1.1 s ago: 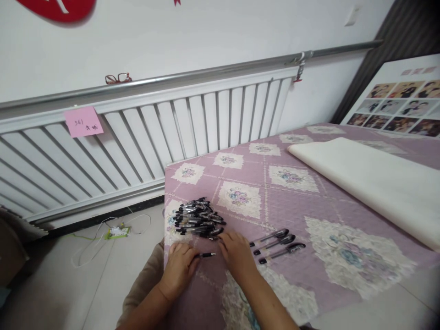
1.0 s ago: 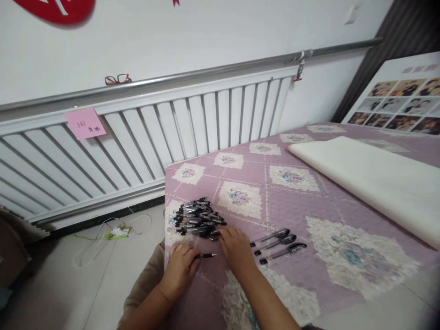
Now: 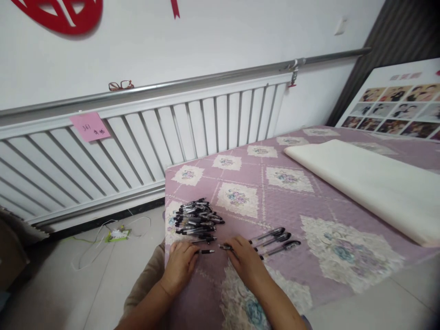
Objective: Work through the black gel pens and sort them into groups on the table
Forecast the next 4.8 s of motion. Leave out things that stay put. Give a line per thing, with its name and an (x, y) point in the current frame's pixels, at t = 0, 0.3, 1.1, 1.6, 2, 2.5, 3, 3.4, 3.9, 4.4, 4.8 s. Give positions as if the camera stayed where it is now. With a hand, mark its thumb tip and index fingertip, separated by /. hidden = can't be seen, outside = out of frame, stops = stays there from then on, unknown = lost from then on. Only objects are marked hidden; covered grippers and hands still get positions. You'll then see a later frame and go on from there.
black gel pen: (196, 252) (197, 252) (196, 258) (202, 261) (234, 252) (285, 262) (280, 258) (288, 255) stops
black gel pen: hidden hidden hidden hidden hidden hidden hidden (192, 243) (192, 241) (192, 245) (194, 253)
clear pen cap with black clip: (226, 247) (222, 253) (207, 259) hidden hidden hidden hidden hidden hidden hidden hidden
left hand: (196, 254)/(200, 251) (197, 255)/(201, 251) (195, 259)/(201, 257) (195, 265)/(202, 260) (198, 265)/(202, 253) (199, 262)/(202, 256) (195, 254)/(198, 241) (194, 252)/(198, 244) (189, 246)/(194, 240) (193, 246)/(198, 242) (197, 253)/(196, 253)
right hand: (230, 250)/(223, 246) (226, 255)/(219, 252) (212, 259)/(207, 257) (206, 264)/(206, 264) (246, 254)/(239, 252) (302, 261)/(289, 252) (292, 253)/(284, 247) (234, 245)/(231, 244) (209, 247)/(207, 246) (217, 247)/(215, 247) (219, 248)/(215, 248)

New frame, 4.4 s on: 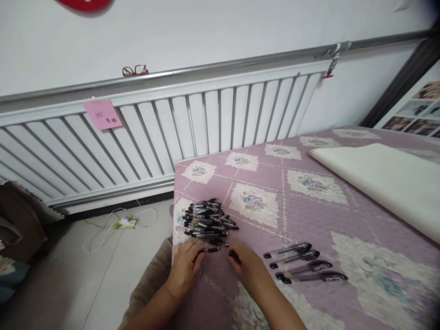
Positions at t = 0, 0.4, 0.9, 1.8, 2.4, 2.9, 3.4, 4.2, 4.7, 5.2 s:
black gel pen: (201, 251) (203, 260) stops
left hand: (203, 253)/(208, 249) (207, 260)/(206, 260) stops
right hand: (229, 256)/(227, 257) (233, 261)/(228, 259) (234, 268)/(227, 265) (228, 266)/(222, 263) (222, 263)/(222, 267) (222, 265)/(220, 262) (222, 264)/(222, 264) stops

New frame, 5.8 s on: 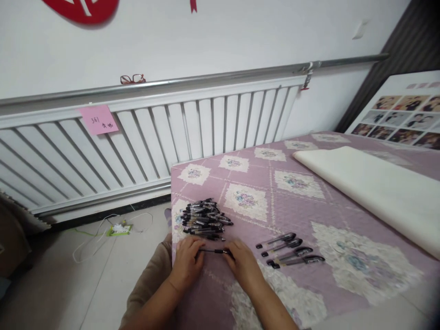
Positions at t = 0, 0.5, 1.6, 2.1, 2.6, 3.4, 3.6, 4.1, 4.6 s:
black gel pen: (210, 250) (209, 251) (212, 260) (210, 261) (196, 246) (200, 246) (200, 246) (199, 247) (196, 243)
left hand: (199, 251)/(205, 244) (198, 253)/(205, 248) (203, 259)/(207, 258) (202, 260)/(207, 260) (191, 248)/(196, 242) (194, 250)/(198, 244) (194, 251)/(198, 245) (194, 250)/(199, 245) (191, 247)/(196, 241)
right hand: (225, 253)/(223, 252) (226, 254)/(222, 250) (225, 268)/(221, 260) (226, 269)/(222, 265) (231, 256)/(227, 253) (298, 264)/(294, 260) (296, 263)/(293, 263) (294, 265)/(293, 264) (225, 244)/(221, 237)

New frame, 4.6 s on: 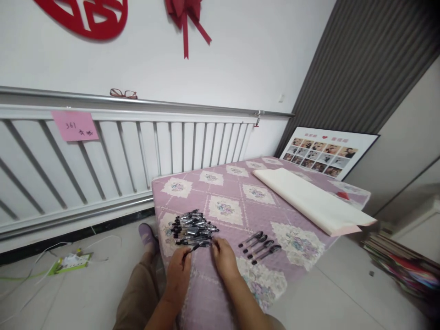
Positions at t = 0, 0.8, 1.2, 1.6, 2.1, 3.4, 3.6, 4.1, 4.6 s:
black gel pen: (192, 250) (198, 258) (198, 259) (195, 257) (197, 256) (196, 260) (198, 261) (198, 263) (199, 265)
clear pen cap with black clip: hidden hidden hidden hidden (206, 234) (227, 255) (226, 261) (221, 264) (214, 266)
left hand: (188, 254)/(191, 249) (193, 261)/(198, 259) (195, 262)/(199, 260) (192, 261)/(196, 257) (193, 260)/(198, 258) (198, 260)/(201, 261) (198, 260)/(201, 262) (199, 263)/(202, 265) (200, 265)/(205, 263)
right hand: (215, 247)/(211, 242) (221, 247)/(216, 244) (217, 257)/(213, 255) (222, 249)/(217, 247) (208, 234)/(204, 235) (226, 255)/(224, 252) (224, 262)/(223, 259) (222, 266)/(218, 261) (214, 267)/(210, 263)

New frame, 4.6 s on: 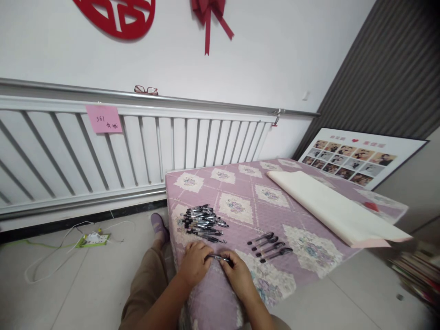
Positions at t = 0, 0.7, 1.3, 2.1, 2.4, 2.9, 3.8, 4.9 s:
black gel pen: (276, 255) (276, 255) (276, 255) (276, 255) (276, 255) (276, 255) (272, 254) (270, 247)
black gel pen: (208, 256) (209, 257) (215, 257) (271, 271) (280, 264) (282, 268) (273, 259) (273, 251)
left hand: (209, 256)/(214, 255) (209, 257)/(215, 258) (205, 262)/(216, 249) (205, 255)/(208, 251) (205, 256)/(209, 253) (206, 256)/(210, 253) (206, 255)/(211, 253) (202, 251)/(208, 243)
right hand: (222, 260)/(219, 255) (221, 259)/(217, 258) (218, 263)/(215, 259) (285, 279)/(274, 270) (295, 274)/(282, 266) (288, 272)/(289, 253) (275, 264)/(284, 247) (226, 244)/(221, 242)

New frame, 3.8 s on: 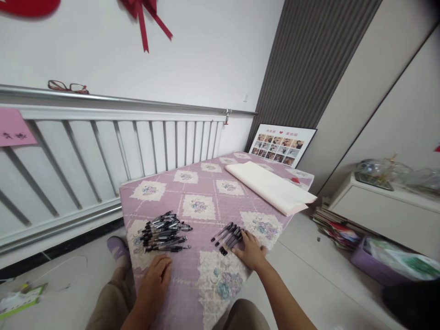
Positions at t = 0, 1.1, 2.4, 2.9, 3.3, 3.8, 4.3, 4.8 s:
black gel pen: (168, 249) (167, 249) (169, 264) stops
left hand: (168, 266)/(174, 262) (164, 263)/(170, 252) (171, 266)/(176, 262) (171, 266)/(175, 261) (170, 265)/(174, 260) (170, 265)/(174, 261) (171, 265)/(176, 261) (170, 263)/(178, 259)
right hand: (235, 249)/(241, 231) (189, 247)/(184, 246) (194, 245)/(191, 241) (192, 243)/(191, 243) (197, 248)/(195, 247) (186, 258)/(185, 257) (189, 256)/(190, 255) (184, 261)/(186, 262)

